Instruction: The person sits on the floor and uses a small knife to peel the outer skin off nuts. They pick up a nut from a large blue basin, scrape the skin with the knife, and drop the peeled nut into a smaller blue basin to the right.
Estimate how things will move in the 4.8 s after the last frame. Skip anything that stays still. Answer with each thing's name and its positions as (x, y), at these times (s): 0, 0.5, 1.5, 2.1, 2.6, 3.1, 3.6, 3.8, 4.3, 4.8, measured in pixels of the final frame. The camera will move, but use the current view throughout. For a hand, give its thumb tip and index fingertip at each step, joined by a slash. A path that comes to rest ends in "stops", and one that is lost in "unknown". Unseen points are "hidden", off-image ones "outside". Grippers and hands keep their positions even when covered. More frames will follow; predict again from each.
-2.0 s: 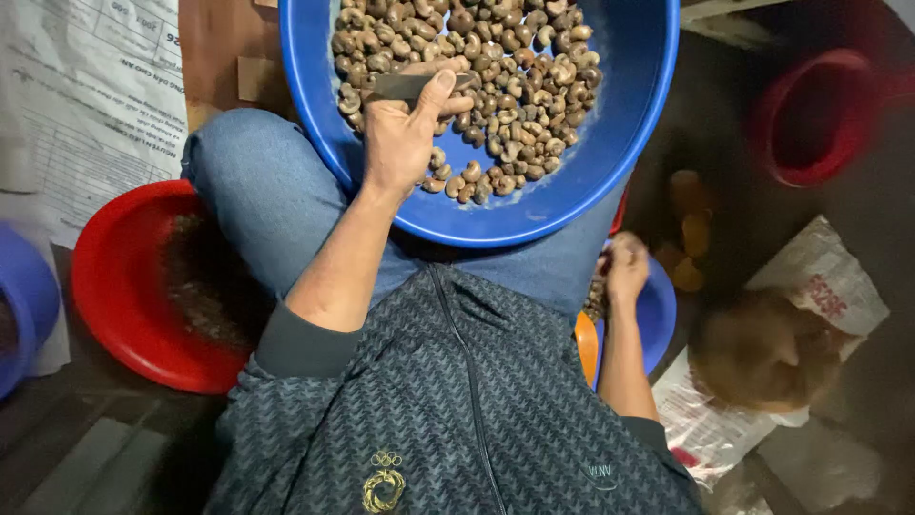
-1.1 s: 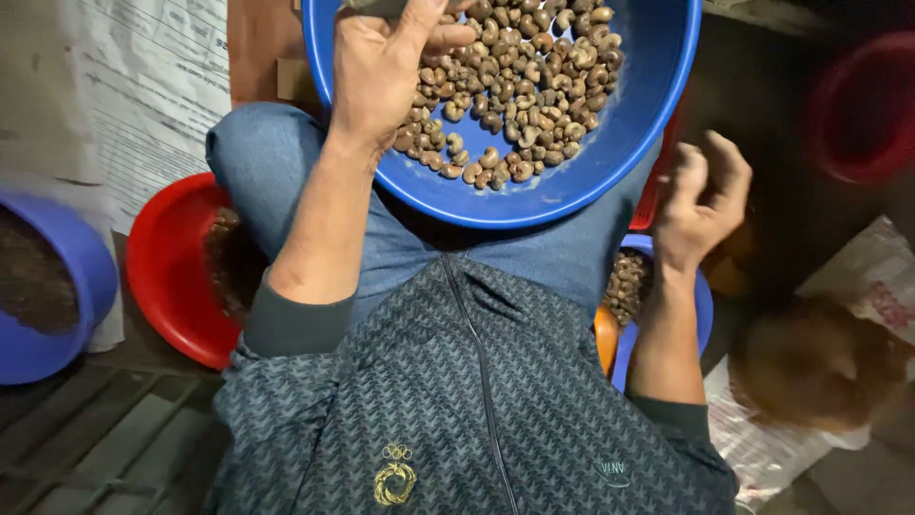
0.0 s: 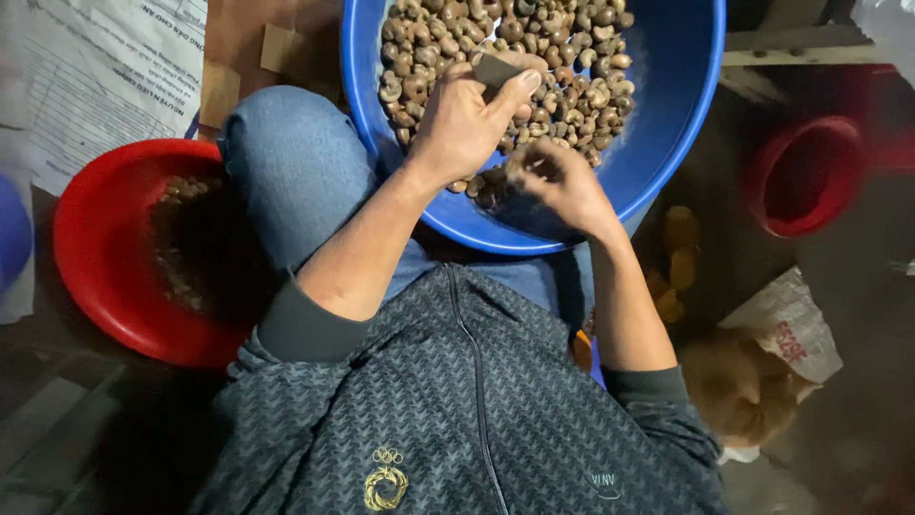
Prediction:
small knife: (499, 73) (517, 105) (521, 117) (509, 96) (518, 107) (520, 110) (519, 112) (520, 112) (526, 120) (522, 113)
brown cashew nut: hidden (551, 124) (551, 132) (543, 125) (566, 112) (557, 127) (558, 136) (553, 129) (559, 138) (566, 127)
left hand: (529, 81)/(540, 69) (546, 116)/(559, 104) (555, 124)/(564, 117) (552, 104)/(555, 104) (563, 113)/(575, 110) (558, 120)/(567, 115) (561, 119)/(569, 113) (562, 114)/(571, 111) (573, 122)/(580, 109) (565, 122)/(573, 114)
right hand: (514, 183)/(513, 164) (549, 139)/(565, 97) (541, 136)/(560, 101) (540, 141)/(558, 105) (570, 130)/(573, 100) (546, 138)/(564, 97) (549, 140)/(561, 106) (547, 143)/(562, 112) (553, 144)/(563, 107) (558, 142)/(573, 112)

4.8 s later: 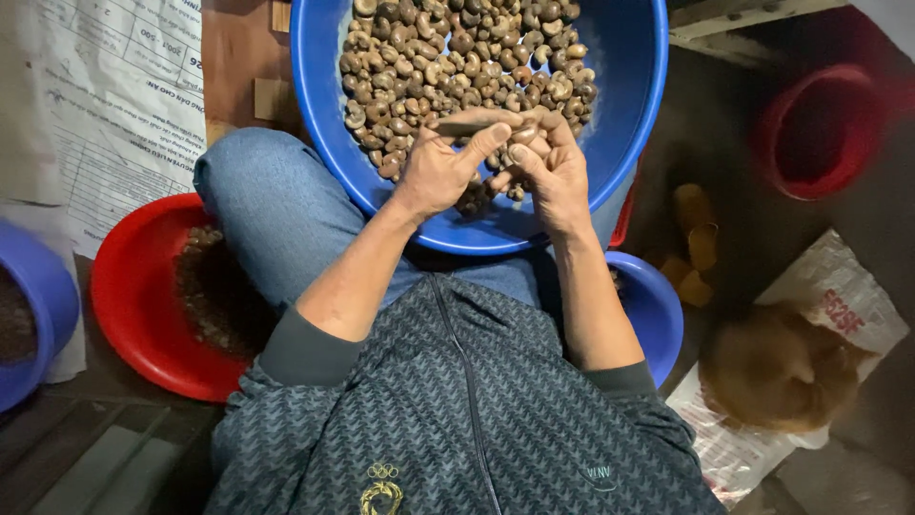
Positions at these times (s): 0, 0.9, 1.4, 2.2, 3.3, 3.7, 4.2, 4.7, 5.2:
small knife: (467, 129) (465, 131) (462, 128) (444, 110) (343, 88) (366, 88) (404, 120) (419, 129) (409, 126)
left hand: (509, 131)/(517, 122) (510, 123)/(519, 114) (502, 131)/(509, 123) (472, 111)/(480, 99) (375, 79)/(384, 61) (383, 82)/(395, 77) (443, 112)/(448, 114) (460, 132)/(472, 123) (446, 121)/(461, 114)
right hand: (518, 148)/(529, 118) (521, 146)/(535, 118) (515, 147)/(531, 120) (604, 274)/(597, 276) (463, 198)/(442, 168) (441, 172)/(410, 150) (474, 134)/(476, 113) (477, 138)/(482, 101) (480, 137)/(489, 106)

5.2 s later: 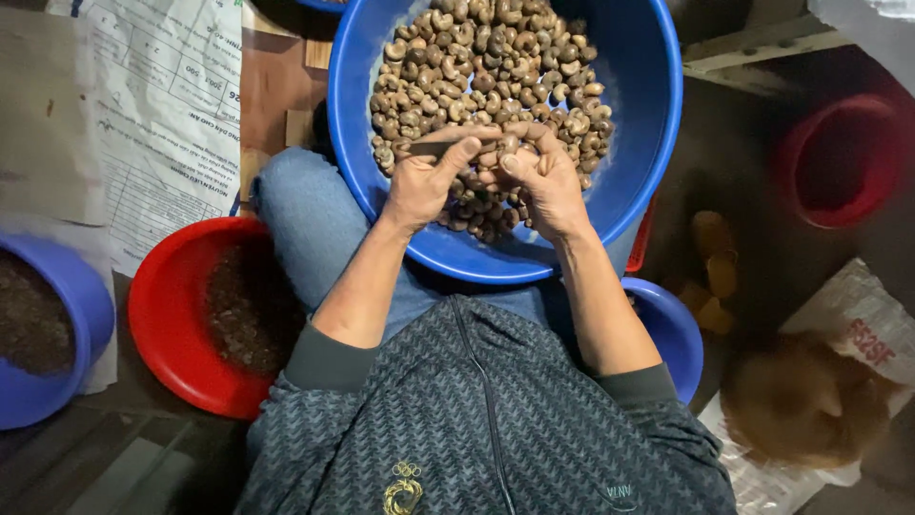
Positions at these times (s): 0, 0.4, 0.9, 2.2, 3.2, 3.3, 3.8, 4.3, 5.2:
small knife: (443, 147) (441, 145) (450, 155) (443, 148) (450, 155) (447, 152) (445, 155) (431, 145) (394, 131)
left hand: (477, 142)/(490, 136) (474, 144)/(487, 137) (492, 153)/(497, 146) (480, 143)/(492, 136) (494, 151)/(499, 143) (491, 147)/(498, 142) (493, 148)/(500, 142) (468, 134)/(480, 132) (427, 125)/(434, 115)
right hand: (507, 157)/(514, 129) (503, 161)/(511, 130) (490, 167)/(504, 133) (492, 161)/(510, 131) (502, 162)/(510, 128) (504, 161)/(509, 129) (495, 166)/(504, 129) (565, 166)/(584, 136) (665, 286)/(667, 287)

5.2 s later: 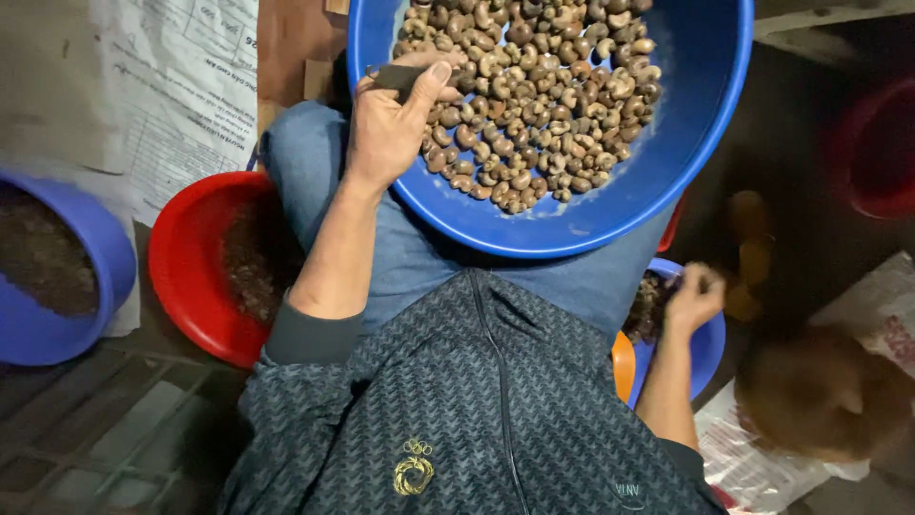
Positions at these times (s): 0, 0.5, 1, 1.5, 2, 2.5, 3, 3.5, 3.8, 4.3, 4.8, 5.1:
small knife: (407, 77) (410, 71) (411, 77) (453, 106) (450, 113) (454, 109) (449, 107) (450, 110) (451, 113) (446, 105) (455, 112) (454, 105)
left hand: (444, 73)/(454, 61) (437, 63)/(452, 57) (441, 73)/(447, 60) (488, 103)/(499, 99) (500, 110)/(512, 106) (498, 105)/(507, 100) (496, 107)/(508, 100) (503, 109)/(512, 100) (502, 112)/(514, 100) (486, 97)/(500, 88) (507, 110)/(513, 103) (498, 107)/(504, 102)
right hand: (694, 269)/(696, 270) (483, 167)/(472, 144) (458, 159)/(457, 131) (518, 108)/(509, 84) (513, 124)/(519, 85) (498, 130)/(513, 86) (503, 127)/(515, 87) (525, 122)/(526, 81) (524, 125)/(529, 79) (506, 131)/(519, 88) stops

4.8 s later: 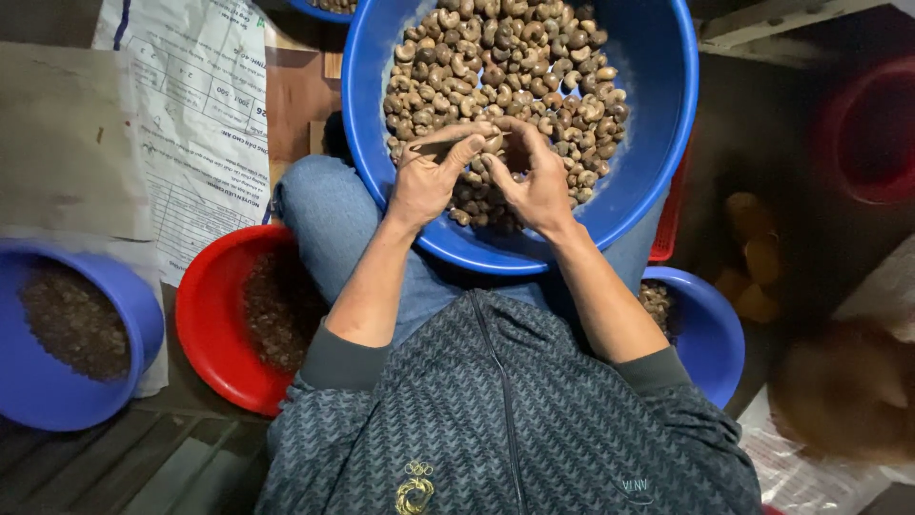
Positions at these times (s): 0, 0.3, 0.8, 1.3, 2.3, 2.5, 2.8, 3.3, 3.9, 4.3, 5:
small knife: (442, 146) (440, 141) (449, 148) (441, 139) (438, 147) (434, 144) (433, 147) (438, 144) (408, 124) stops
left hand: (488, 139)/(493, 132) (479, 137)/(485, 132) (487, 138)/(493, 131) (475, 133)/(482, 128) (483, 136)/(493, 124) (479, 136)/(492, 126) (481, 139)/(491, 132) (481, 136)/(488, 131) (435, 118)/(445, 108) (437, 121)/(445, 103) (435, 118)/(439, 100)
right hand: (487, 157)/(498, 122) (487, 157)/(497, 124) (488, 155)/(493, 122) (494, 152)/(496, 117) (512, 143)/(505, 115) (521, 135)/(501, 116) (519, 142)/(499, 119) (510, 148)/(498, 122) (633, 158)/(628, 149) (674, 264)/(669, 265) (709, 199)/(715, 180)

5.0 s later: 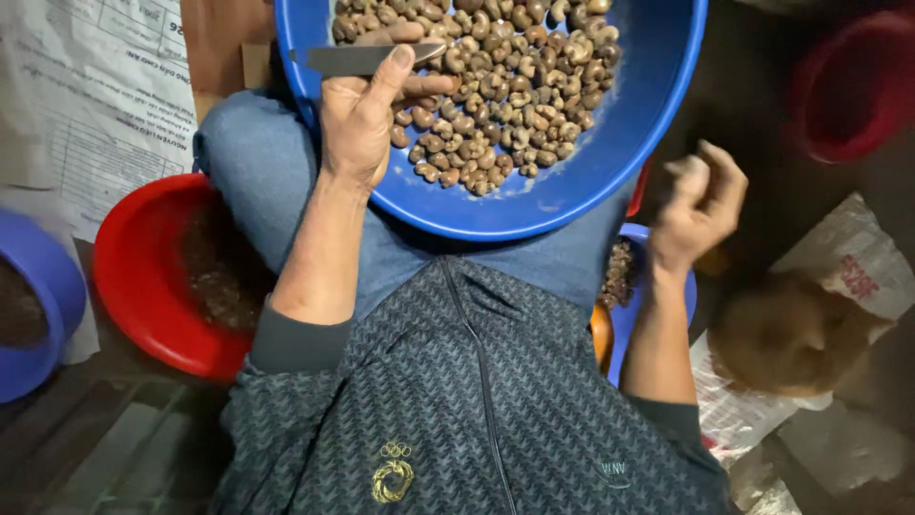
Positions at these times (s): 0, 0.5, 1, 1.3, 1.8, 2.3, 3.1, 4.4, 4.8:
small knife: (366, 59) (373, 69) (390, 76) (400, 85) (402, 89) (393, 90) (403, 89) stops
left hand: (404, 58)/(408, 34) (413, 69)/(421, 57) (424, 73)/(435, 57) (445, 85)/(452, 71) (447, 86)/(460, 75) (440, 87)/(451, 68) (449, 90)/(462, 66) stops
right hand: (698, 168)/(706, 147) (464, 125)/(468, 118) (454, 121)/(461, 110) (475, 77)/(465, 54) (486, 85)/(476, 53) (487, 89)/(475, 51) (470, 104)/(478, 55) (457, 114)/(477, 66) (459, 113)/(481, 71)

